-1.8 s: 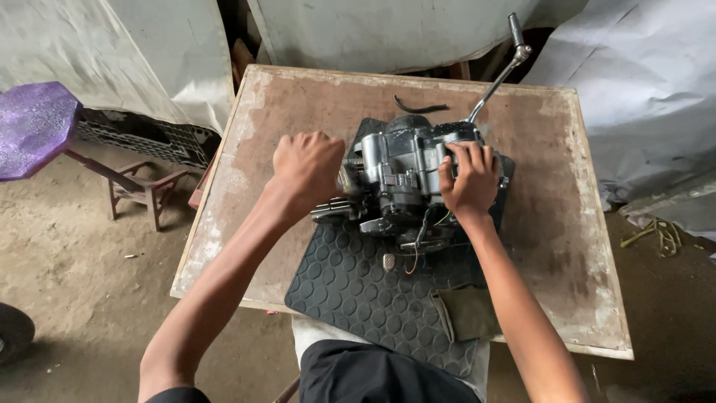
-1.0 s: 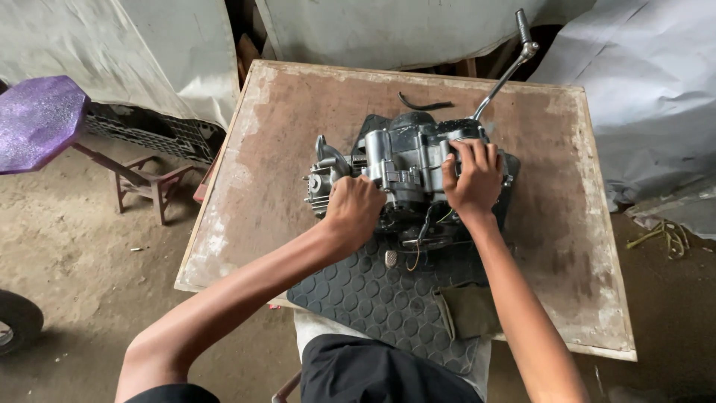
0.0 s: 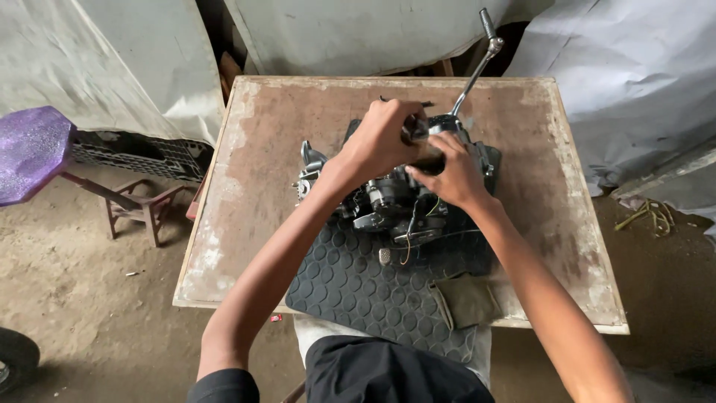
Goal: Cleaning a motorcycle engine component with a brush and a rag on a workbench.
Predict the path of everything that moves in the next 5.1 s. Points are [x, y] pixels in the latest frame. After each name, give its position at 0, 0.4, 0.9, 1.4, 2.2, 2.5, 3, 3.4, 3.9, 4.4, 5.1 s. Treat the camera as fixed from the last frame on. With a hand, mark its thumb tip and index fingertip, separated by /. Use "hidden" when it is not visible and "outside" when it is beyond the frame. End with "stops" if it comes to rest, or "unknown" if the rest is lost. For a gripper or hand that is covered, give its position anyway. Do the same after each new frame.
wooden-handled paintbrush: [418, 146] [464, 99] [465, 89] [467, 93] [485, 99] [493, 104] [518, 98] [459, 99] [434, 161] [467, 126] [474, 160]
left hand: [413, 150]/[424, 129] [396, 152]/[374, 128] [386, 165]/[360, 136] [382, 162]/[362, 143] [390, 148]/[377, 140] [399, 143]/[388, 140] [390, 145]/[394, 142] [392, 150]/[395, 145] [393, 149]/[395, 145] [406, 149]/[369, 114] [403, 149]/[378, 121]
right hand: [413, 170]/[425, 142] [430, 123]/[449, 143] [430, 117]/[445, 126] [436, 113]/[450, 131] [456, 116]/[465, 134] [461, 116]/[469, 135] [483, 118]/[485, 139] [437, 101]/[447, 101] [433, 170]/[429, 156] [446, 142]/[441, 109] [444, 169]/[440, 152]

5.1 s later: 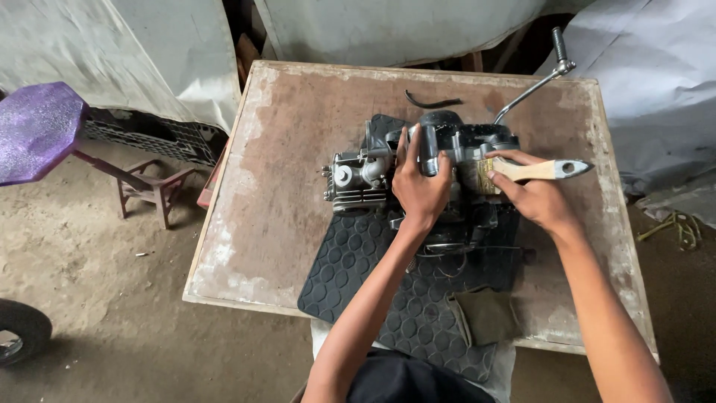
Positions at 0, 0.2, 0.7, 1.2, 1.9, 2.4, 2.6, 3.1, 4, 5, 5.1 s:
wooden-handled paintbrush: [522, 171] [521, 160] [491, 117] [512, 151] [488, 95] [496, 138] [518, 165] [562, 208] [551, 221] [570, 207] [580, 215]
right hand: [487, 179]/[483, 160] [483, 164]/[482, 142] [469, 120]/[466, 97] [488, 167]/[478, 148] [474, 106]/[469, 89] [482, 147]/[475, 129] [497, 167]/[495, 145] [532, 224]/[517, 203] [521, 212]/[518, 194] [545, 209]/[538, 186] [547, 223]/[537, 203]

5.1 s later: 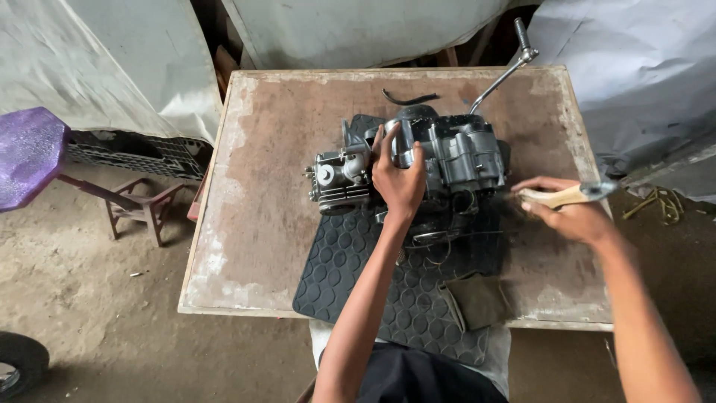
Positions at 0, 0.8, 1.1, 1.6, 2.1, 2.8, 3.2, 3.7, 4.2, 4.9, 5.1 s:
wooden-handled paintbrush: [557, 198] [515, 154] [535, 174] [561, 191] [521, 142] [546, 197] [522, 130] [527, 157] [530, 159] [508, 170] [520, 182]
right hand: [527, 208]/[516, 190] [507, 158]/[489, 138] [520, 171]/[505, 158] [551, 190]/[532, 184] [517, 151]/[484, 139] [540, 203]/[507, 192] [519, 139]/[487, 127] [526, 165]/[491, 152] [527, 169]/[495, 158] [508, 189]/[484, 182] [520, 198]/[498, 195]

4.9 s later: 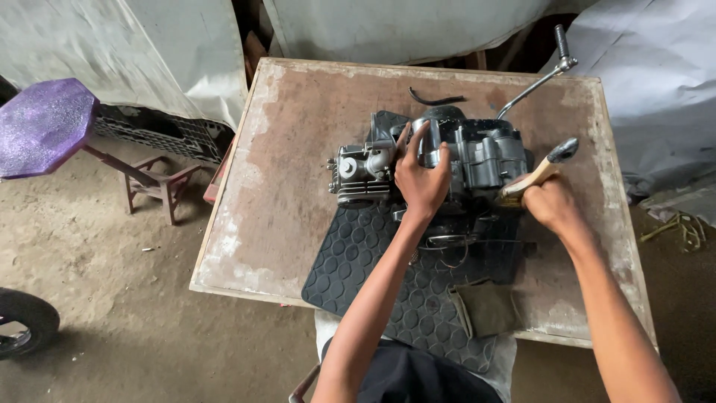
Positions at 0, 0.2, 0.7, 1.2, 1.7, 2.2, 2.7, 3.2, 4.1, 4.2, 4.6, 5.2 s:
motorcycle engine: [432, 177] [431, 177] [432, 176] [432, 173] [431, 173] [427, 171] [441, 172] [445, 170] [425, 165] stops
wooden-handled paintbrush: [535, 178] [546, 191] [529, 183] [558, 205] [607, 193] [535, 199] [529, 225] [452, 253] [495, 216] [503, 210] [559, 201] [537, 207]
left hand: [445, 148]/[429, 124] [444, 148]/[429, 125] [445, 147]/[429, 123] [459, 174]/[409, 141] [457, 172]/[418, 135] [457, 171]/[418, 131] [451, 169]/[431, 122] [429, 149]/[428, 99] [401, 133]/[375, 87] [403, 130]/[385, 96] [396, 129]/[386, 100] [394, 129]/[383, 103]
right hand: [533, 197]/[508, 188] [544, 207]/[521, 202] [529, 190]/[510, 166] [521, 217]/[517, 197] [579, 189]/[577, 168] [522, 204]/[521, 201] [513, 226]/[539, 215] [449, 241]/[462, 245] [460, 215]/[465, 196] [464, 210]/[468, 191] [529, 186]/[542, 164] [499, 199]/[506, 181]

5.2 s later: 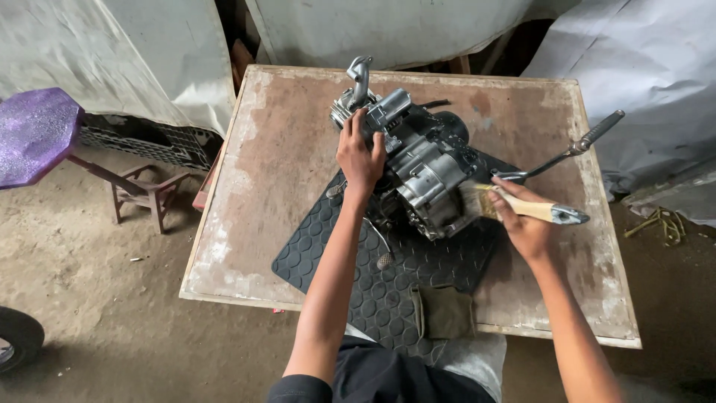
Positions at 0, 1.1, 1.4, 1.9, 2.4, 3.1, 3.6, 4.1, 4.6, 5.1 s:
wooden-handled paintbrush: [519, 207] [459, 265] [465, 270] [460, 273] [467, 266] [466, 254] [471, 269] [474, 263] [476, 238] [476, 225]
right hand: [482, 200]/[488, 182] [439, 256]/[438, 244] [442, 259]/[442, 246] [442, 264]/[439, 250] [444, 254]/[446, 244] [443, 242]/[446, 227] [448, 259]/[450, 244] [445, 250]/[450, 240] [450, 237]/[447, 225] [449, 235]/[448, 218]

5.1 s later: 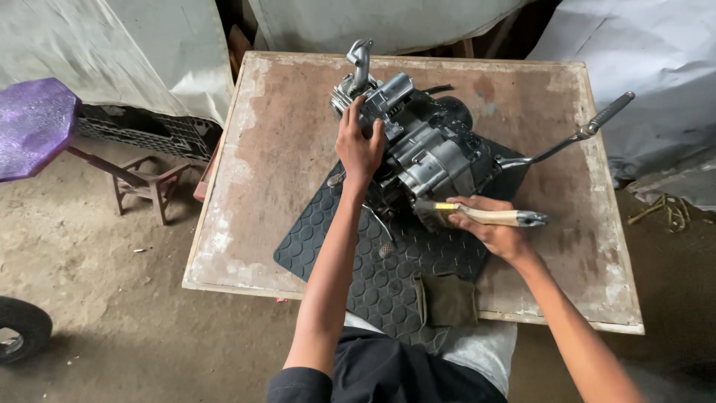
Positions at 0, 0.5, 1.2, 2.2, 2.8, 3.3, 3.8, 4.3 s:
wooden-handled paintbrush: [477, 214] [461, 213] [466, 209] [479, 235] [475, 237] [479, 239] [462, 223] [459, 230]
right hand: [449, 223]/[448, 207] [431, 216]/[430, 200] [440, 215]/[437, 198] [449, 237]/[445, 222] [450, 238]/[446, 228] [454, 240]/[451, 227] [434, 221]/[434, 206] [431, 226]/[428, 215]

